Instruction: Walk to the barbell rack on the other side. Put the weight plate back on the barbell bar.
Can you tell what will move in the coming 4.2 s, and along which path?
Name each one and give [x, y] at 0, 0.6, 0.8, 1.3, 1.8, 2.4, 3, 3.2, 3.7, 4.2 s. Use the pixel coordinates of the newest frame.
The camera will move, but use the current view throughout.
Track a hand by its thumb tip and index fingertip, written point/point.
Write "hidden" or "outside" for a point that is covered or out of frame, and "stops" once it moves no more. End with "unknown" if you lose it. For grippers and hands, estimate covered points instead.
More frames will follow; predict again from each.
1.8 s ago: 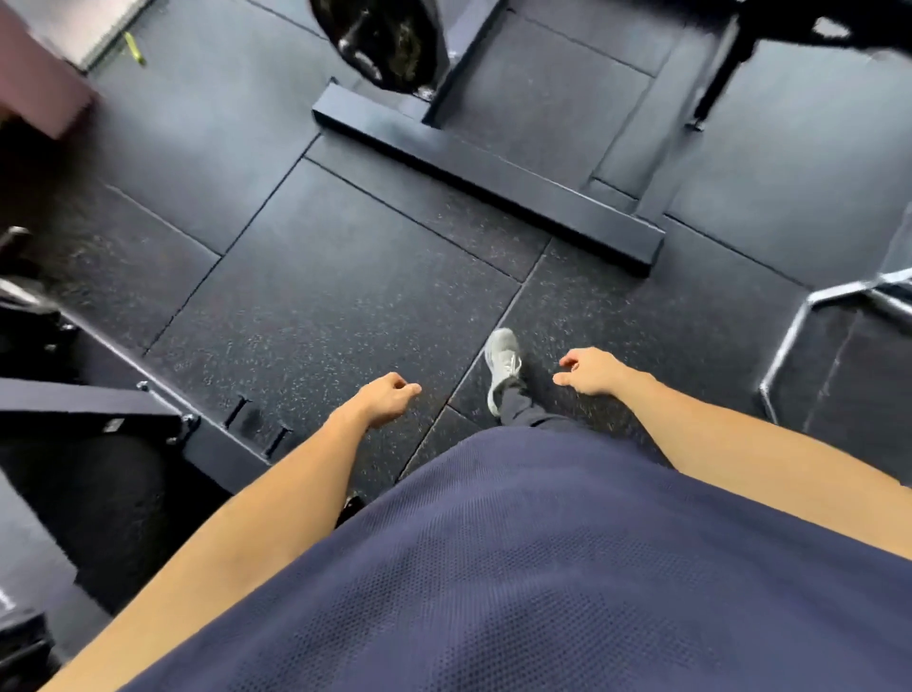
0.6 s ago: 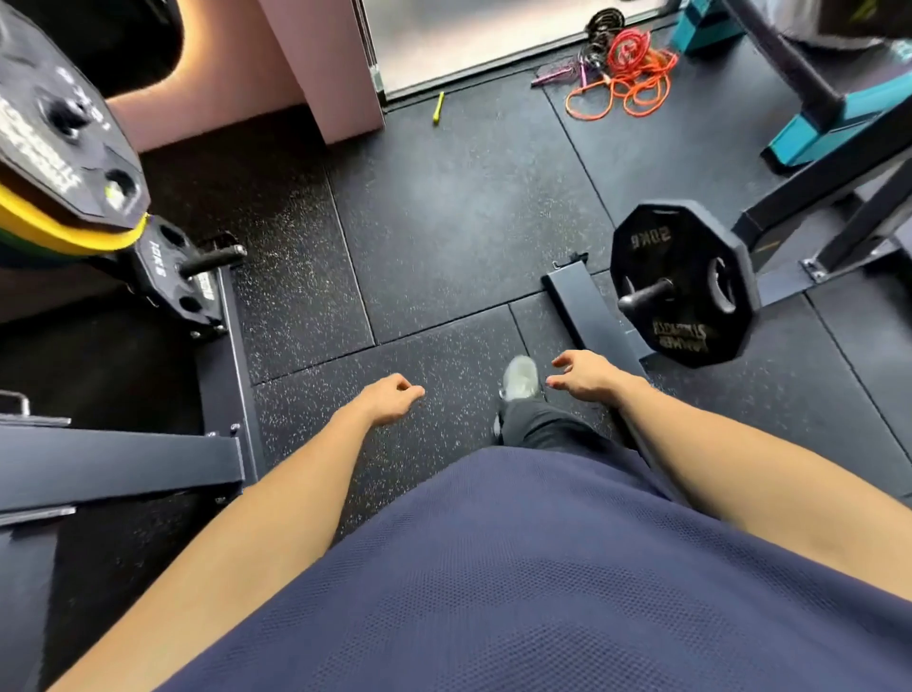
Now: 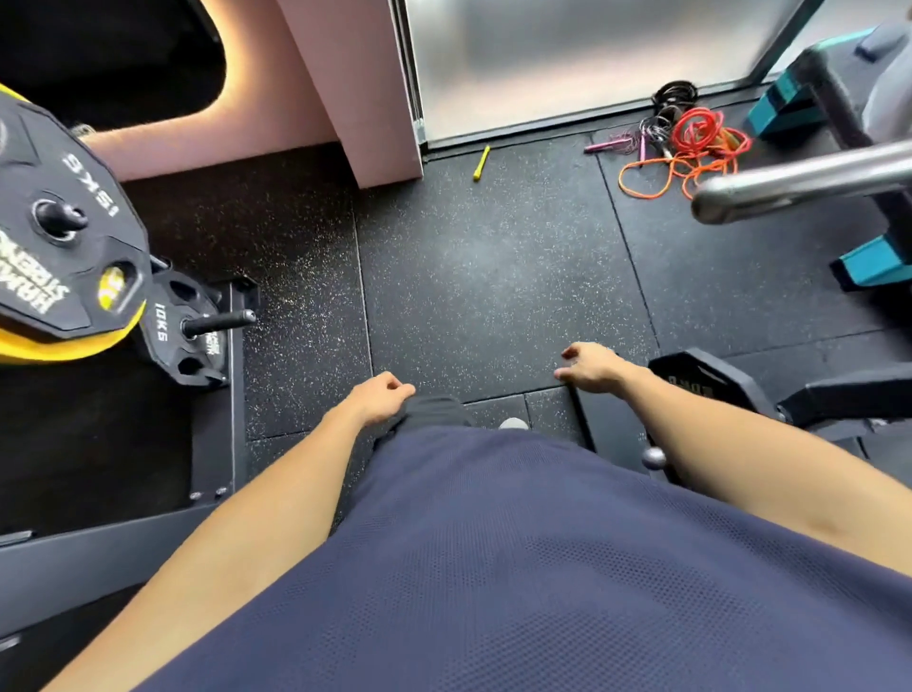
left hand: [412, 388]/[402, 394] [368, 240]/[365, 256] [338, 228]/[338, 246] [322, 224]/[321, 238] [127, 158]/[113, 185] outside unknown
right hand: [555, 374]/[565, 355] [475, 207]/[480, 197] [429, 174]/[430, 166] [351, 139]/[335, 141] [199, 80]/[174, 80] outside unknown

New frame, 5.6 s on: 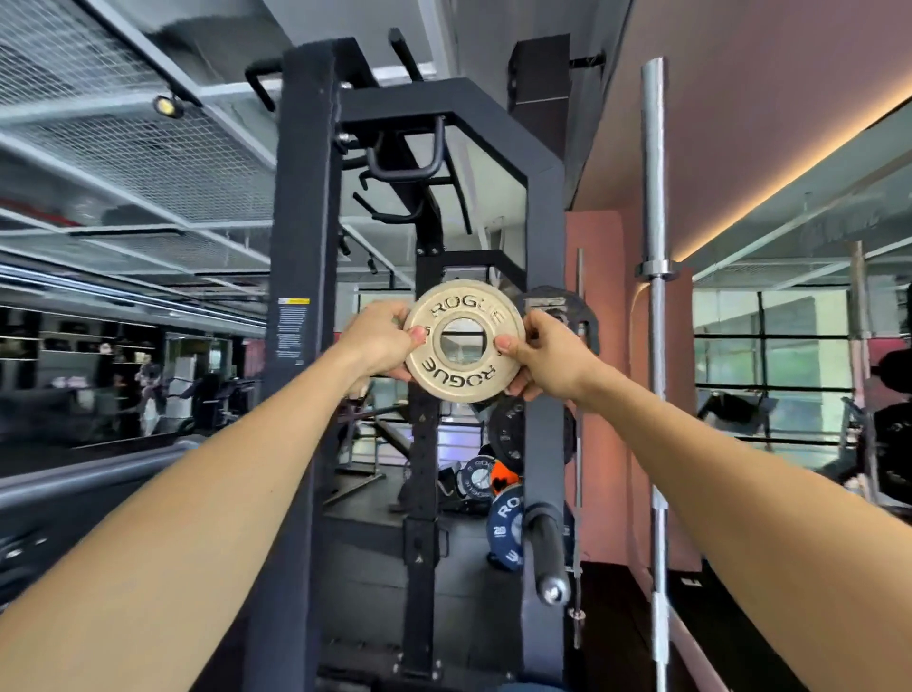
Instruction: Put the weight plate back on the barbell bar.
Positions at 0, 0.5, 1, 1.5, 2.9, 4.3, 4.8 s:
small cream Rogue weight plate: [463, 341] [125, 335] outside outside outside [103, 474] [179, 456]
left hand: [421, 328]/[420, 335] [56, 316]/[40, 321] outside outside outside [86, 470]/[74, 469] [164, 455]/[162, 452]
right hand: [499, 338]/[516, 341] [160, 334]/[189, 340] outside outside outside [119, 478]/[142, 479] [189, 460]/[204, 461]

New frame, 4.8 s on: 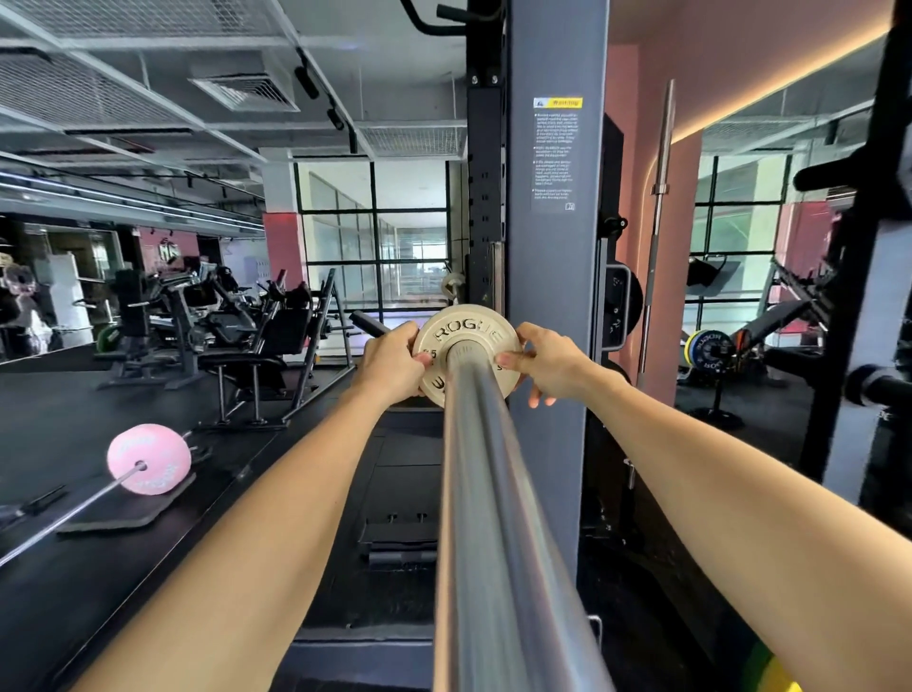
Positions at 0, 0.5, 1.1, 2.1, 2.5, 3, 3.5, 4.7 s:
black barbell collar clamp: [259, 624] [259, 624] [259, 624] [259, 624] [259, 624] [259, 624] [270, 626] [69, 601]
left hand: [428, 356]/[431, 352] [430, 351]/[418, 345] [376, 475]/[351, 456] outside [131, 548]/[125, 531] [241, 611]/[243, 600] [261, 650]/[260, 640] [62, 661]/[83, 623]
right hand: [497, 358]/[512, 358] [496, 361]/[513, 361] [497, 499]/[507, 468] [114, 585]/[175, 517] [209, 544]/[234, 514] [287, 590]/[288, 583] [296, 621]/[295, 616] [77, 618]/[116, 611]

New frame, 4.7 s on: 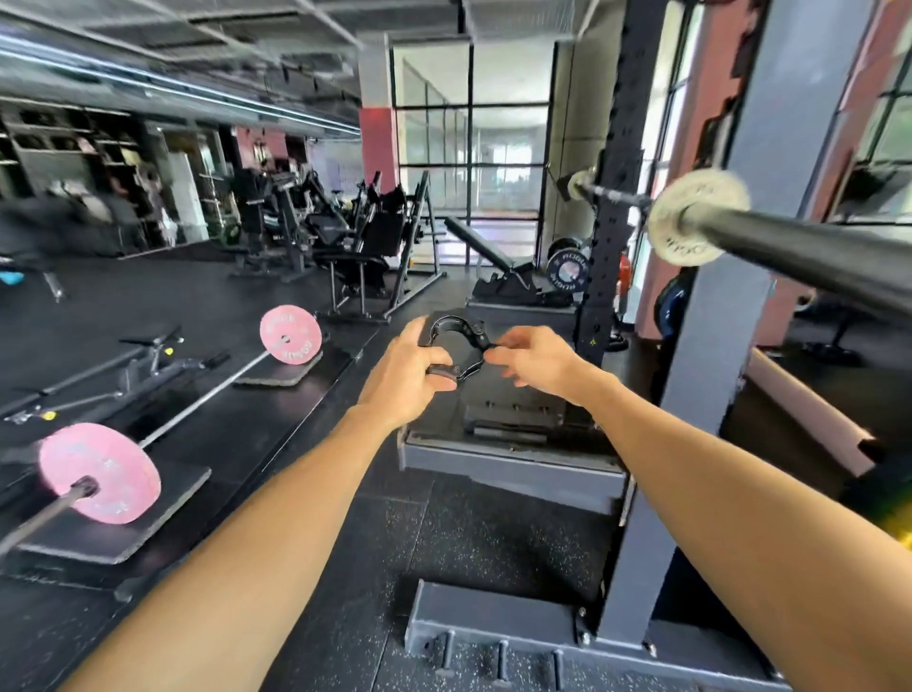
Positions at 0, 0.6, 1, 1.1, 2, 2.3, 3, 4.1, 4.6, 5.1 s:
black barbell collar clamp: [456, 347] [540, 260] [701, 271] [762, 279] outside [900, 288] [761, 238] [706, 219] [715, 210] [712, 207]
left hand: [447, 384]/[452, 366] [546, 328]/[520, 193] [731, 370]/[704, 197] [801, 389]/[775, 197] outside [903, 354]/outside [752, 251]/[755, 206] [701, 216]/[701, 207] [723, 181]/[715, 187] [695, 204]/[701, 179]
right hand: [482, 349]/[493, 352] [583, 264]/[577, 271] [795, 263]/[765, 304] [870, 266]/[828, 311] outside outside [811, 240]/[795, 242] [734, 221]/[743, 230] [766, 187]/[746, 164] [751, 197]/[732, 180]

